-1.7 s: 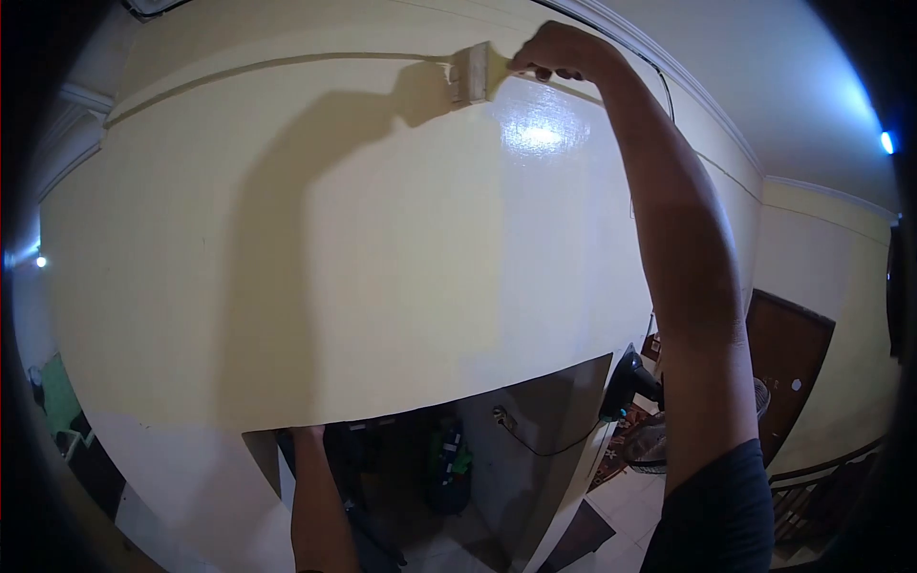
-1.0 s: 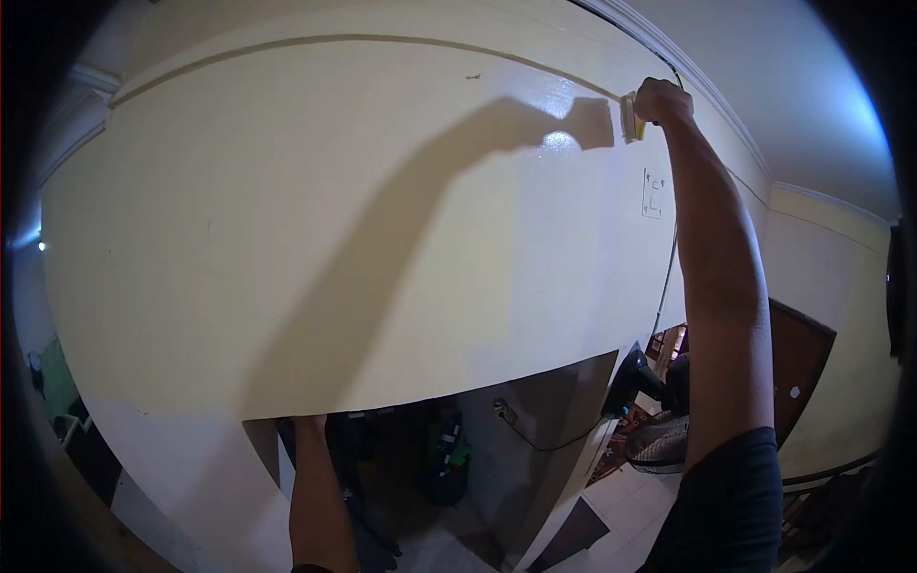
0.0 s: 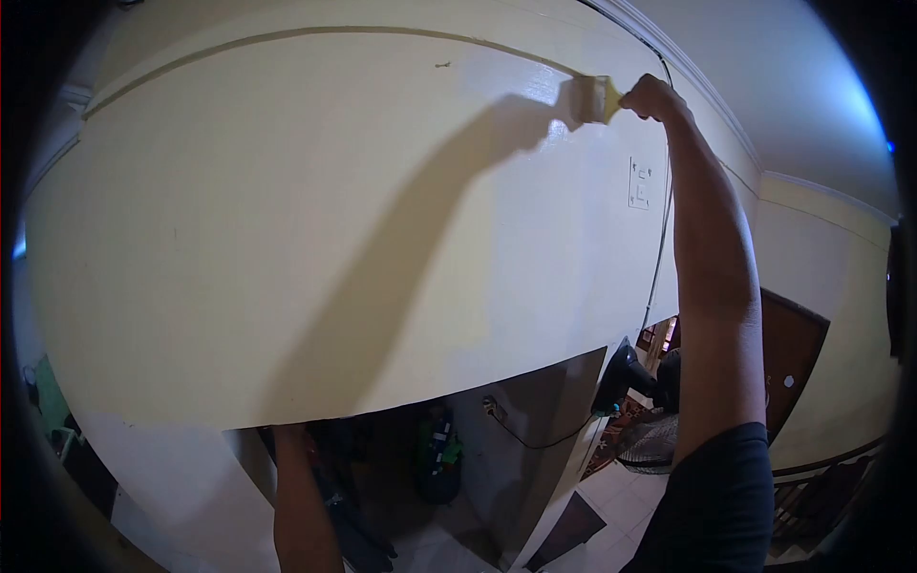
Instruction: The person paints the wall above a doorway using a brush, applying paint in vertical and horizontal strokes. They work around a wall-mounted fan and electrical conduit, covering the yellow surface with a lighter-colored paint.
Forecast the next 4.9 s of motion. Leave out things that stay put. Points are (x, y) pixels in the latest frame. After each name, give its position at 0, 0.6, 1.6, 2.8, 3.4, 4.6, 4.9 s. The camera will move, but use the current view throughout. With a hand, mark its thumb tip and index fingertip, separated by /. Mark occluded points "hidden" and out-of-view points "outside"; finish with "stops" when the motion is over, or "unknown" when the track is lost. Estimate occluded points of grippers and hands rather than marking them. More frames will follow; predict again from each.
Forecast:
paintbrush with yellow handle: (603, 99) (596, 145) (588, 161) (573, 367) (598, 129) (582, 355) (602, 250)
right hand: (626, 102)/(635, 105) (623, 182)/(627, 177) (625, 161)/(621, 156) (612, 368)/(611, 365) (636, 144)/(632, 144) (617, 357)/(615, 353) (636, 245)/(629, 240)

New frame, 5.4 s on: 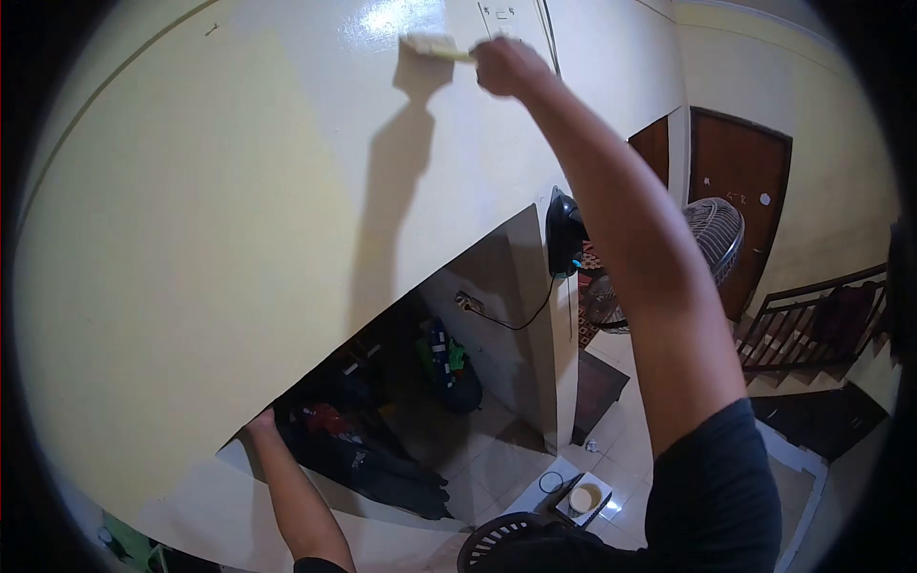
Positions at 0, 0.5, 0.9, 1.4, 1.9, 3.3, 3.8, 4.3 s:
paintbrush with yellow handle: (438, 50) (494, 227) (435, 239) (293, 380) (466, 225) (374, 302) (504, 214) (318, 338)
right hand: (491, 73)/(484, 69) (536, 244)/(534, 239) (447, 279)/(454, 275) (340, 393)/(347, 386) (488, 240)/(496, 229) (398, 314)/(405, 299) (515, 236)/(526, 228) (339, 378)/(350, 378)

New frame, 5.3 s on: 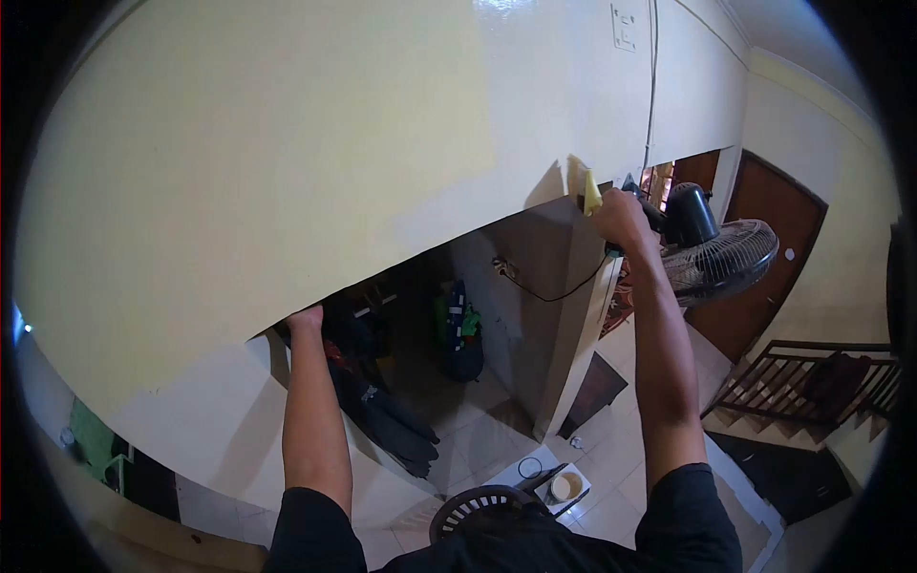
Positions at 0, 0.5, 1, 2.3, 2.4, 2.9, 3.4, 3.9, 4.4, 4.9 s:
paintbrush with yellow handle: (589, 192) (406, 236) (439, 234) (366, 282) (413, 253) (579, 198) (451, 220) (460, 232) (613, 187) (401, 238)
right hand: (590, 210)/(598, 210) (424, 280)/(430, 283) (465, 252)/(477, 251) (403, 308)/(411, 305) (437, 274)/(444, 269) (588, 212)/(593, 211) (455, 258)/(455, 263) (482, 251)/(486, 245) (617, 201)/(620, 196) (411, 280)/(415, 287)

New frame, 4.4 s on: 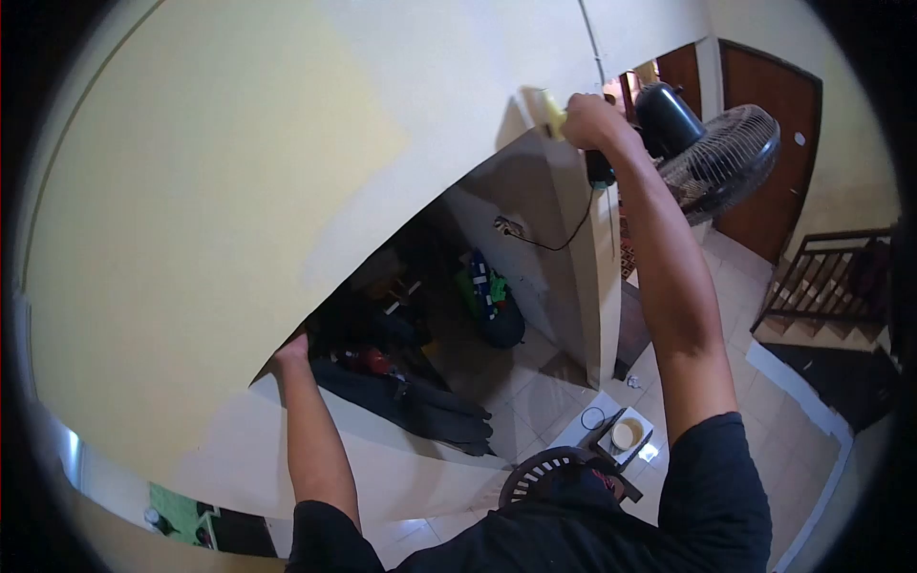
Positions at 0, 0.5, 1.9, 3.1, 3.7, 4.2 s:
paintbrush with yellow handle: (552, 116) (312, 264) (286, 313) (228, 312) (446, 173) (360, 220)
right hand: (561, 130)/(565, 123) (334, 301)/(343, 305) (316, 340)/(331, 338) (262, 340)/(272, 334) (469, 189)/(477, 179) (379, 257)/(389, 263)

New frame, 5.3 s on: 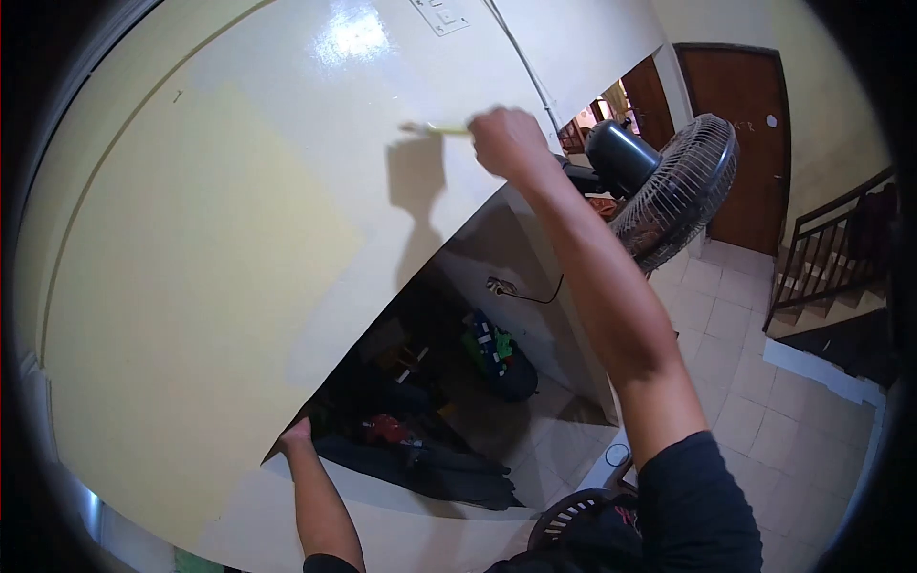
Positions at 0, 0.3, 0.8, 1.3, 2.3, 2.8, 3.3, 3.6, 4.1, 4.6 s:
paintbrush with yellow handle: (437, 129) (418, 134) (466, 161) (440, 116) (387, 33) (387, 76) (464, 199) (424, 152) (427, 131) (423, 203)
right hand: (487, 137)/(483, 136) (462, 142)/(457, 142) (484, 128)/(478, 127) (428, 34)/(422, 37) (421, 16)/(417, 21) (428, 68)/(429, 70) (489, 176)/(492, 175) (453, 140)/(466, 140) (446, 153)/(455, 146) (451, 200)/(461, 196)

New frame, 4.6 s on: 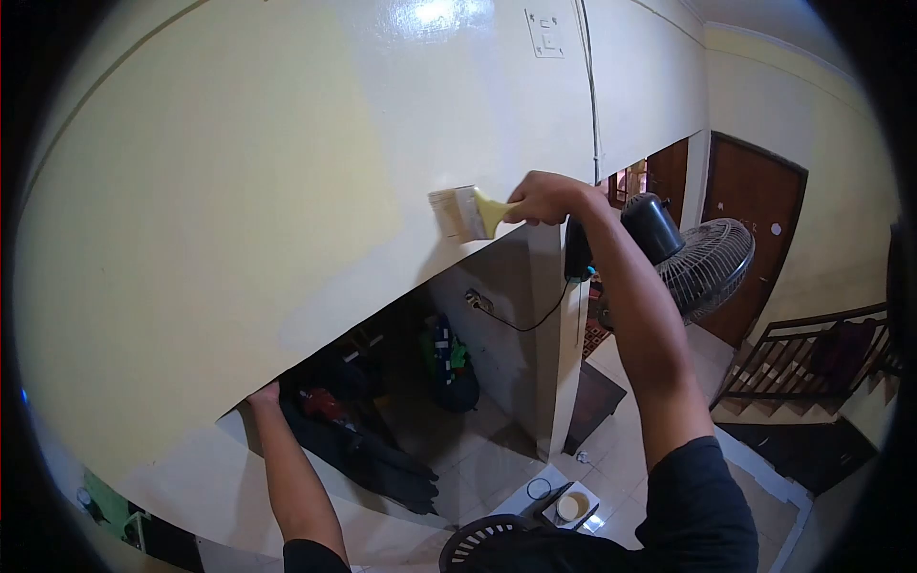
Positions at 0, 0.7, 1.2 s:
right hand: (513, 222)/(518, 220) (513, 251)/(516, 249) (521, 227)/(527, 227)

